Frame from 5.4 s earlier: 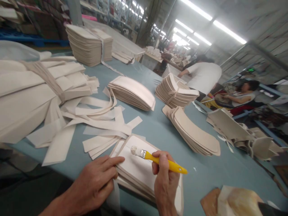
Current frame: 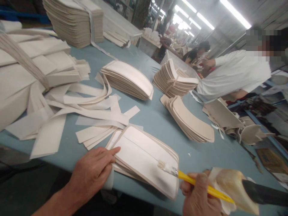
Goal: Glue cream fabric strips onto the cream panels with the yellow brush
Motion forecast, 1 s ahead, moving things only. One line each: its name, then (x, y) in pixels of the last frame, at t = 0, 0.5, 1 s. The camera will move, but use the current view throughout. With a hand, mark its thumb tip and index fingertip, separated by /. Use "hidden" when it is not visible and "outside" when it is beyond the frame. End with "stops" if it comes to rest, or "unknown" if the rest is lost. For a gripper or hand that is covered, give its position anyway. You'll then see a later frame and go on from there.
yellow-handled glue brush: (191, 180) (139, 146) (160, 160)
thin cream fabric strip: (108, 180) (108, 181) (108, 174)
left hand: (108, 158)/(114, 163) (108, 159)/(113, 164) (106, 158)/(108, 157)
right hand: (199, 171)/(188, 178) (135, 137)/(139, 146) (168, 153)/(158, 159)

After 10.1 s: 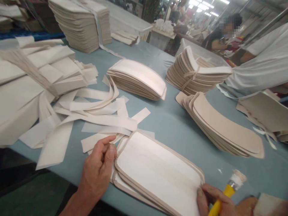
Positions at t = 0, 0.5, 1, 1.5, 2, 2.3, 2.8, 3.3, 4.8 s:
yellow-handled glue brush: (225, 193) (224, 192) (223, 191) (222, 191) (223, 190) (223, 188) (221, 187) outside outside
thin cream fabric strip: (163, 168) (161, 169) (164, 168) (164, 168) (162, 166) (166, 167) (169, 169) (171, 172) (171, 172)
left hand: (113, 146)/(113, 140) (120, 156)/(123, 147) (129, 166)/(134, 148) (132, 159)/(134, 143) (132, 159)/(131, 139) (138, 171)/(147, 150) outside/(207, 197) outside/(214, 203) outside/(193, 185)

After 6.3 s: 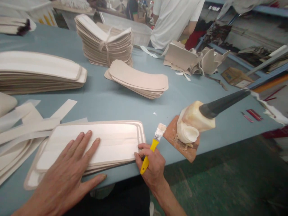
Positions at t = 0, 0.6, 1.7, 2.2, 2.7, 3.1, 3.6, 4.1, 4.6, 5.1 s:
yellow-handled glue brush: (153, 148) (153, 148) (155, 148) (158, 149) (159, 149) (160, 149) (157, 150) (158, 150) (156, 150) (154, 151)
left hand: (101, 172)/(99, 141) (132, 173)/(131, 141) (139, 172)/(139, 142) (138, 170)/(142, 146) (65, 177)/(31, 155) (64, 174)/(46, 152) (60, 178)/(51, 154) (56, 174)/(47, 153) (67, 174)/(64, 150) (95, 171)/(87, 144)
right hand: (138, 152)/(139, 156) (139, 151)/(140, 155) (138, 157)/(141, 156) (137, 161)/(142, 164) unknown

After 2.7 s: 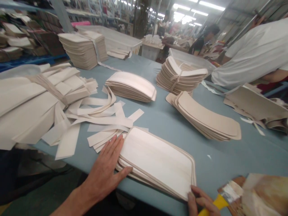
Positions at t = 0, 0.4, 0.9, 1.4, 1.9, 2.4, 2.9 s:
left hand: (130, 168)/(126, 141) (129, 165)/(128, 142) (128, 167)/(127, 144) (126, 161)/(124, 141) (133, 167)/(136, 146) (153, 181)/(154, 152) (178, 204)/(181, 171)

